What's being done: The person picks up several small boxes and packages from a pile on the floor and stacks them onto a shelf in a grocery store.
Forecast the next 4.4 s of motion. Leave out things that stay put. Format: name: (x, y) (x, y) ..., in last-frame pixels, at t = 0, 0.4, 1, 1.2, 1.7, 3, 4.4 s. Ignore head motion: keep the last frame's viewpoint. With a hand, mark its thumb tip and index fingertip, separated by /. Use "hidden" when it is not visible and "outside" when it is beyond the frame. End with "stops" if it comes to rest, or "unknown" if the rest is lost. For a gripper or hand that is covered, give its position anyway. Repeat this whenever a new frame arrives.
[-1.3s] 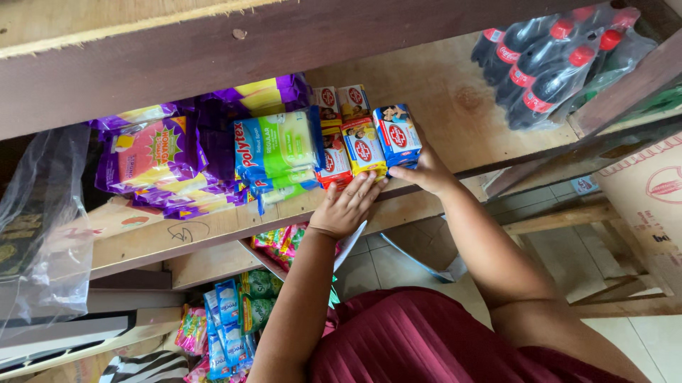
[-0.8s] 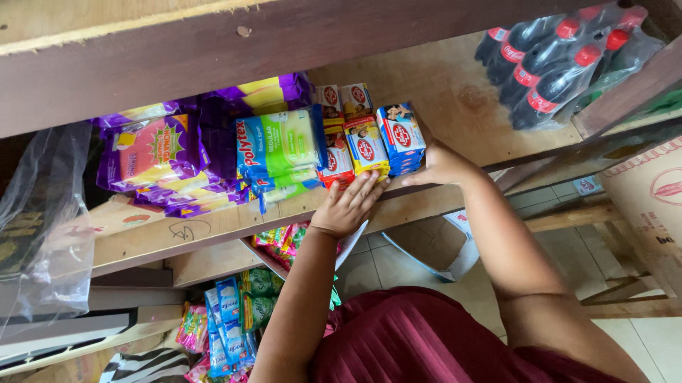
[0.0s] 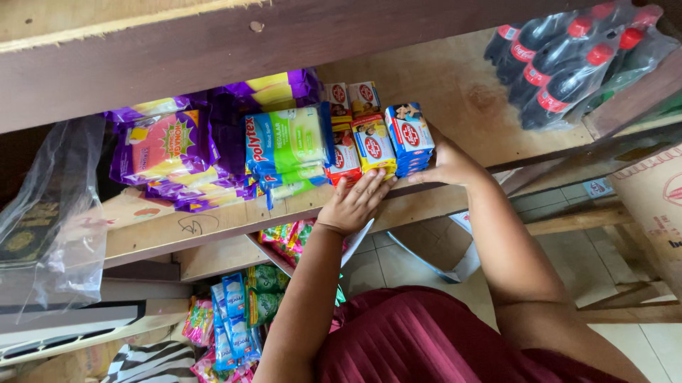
blue and white cardboard box of pink sachets: (298, 242) (298, 242) (298, 242) (298, 242) (298, 242) (298, 242) (344, 235)
left hand: (380, 200)/(392, 176) (380, 202)/(391, 177) (372, 205)/(389, 183) (343, 255)/(354, 230) (257, 359)/(224, 347) (257, 380)/(234, 368) (339, 319)/(330, 305)
right hand: (411, 179)/(410, 119) (406, 178)/(408, 122) (397, 177)/(426, 113) (424, 181)/(451, 125) (363, 264)/(363, 265) (346, 240)/(338, 239) (411, 269)/(405, 260)

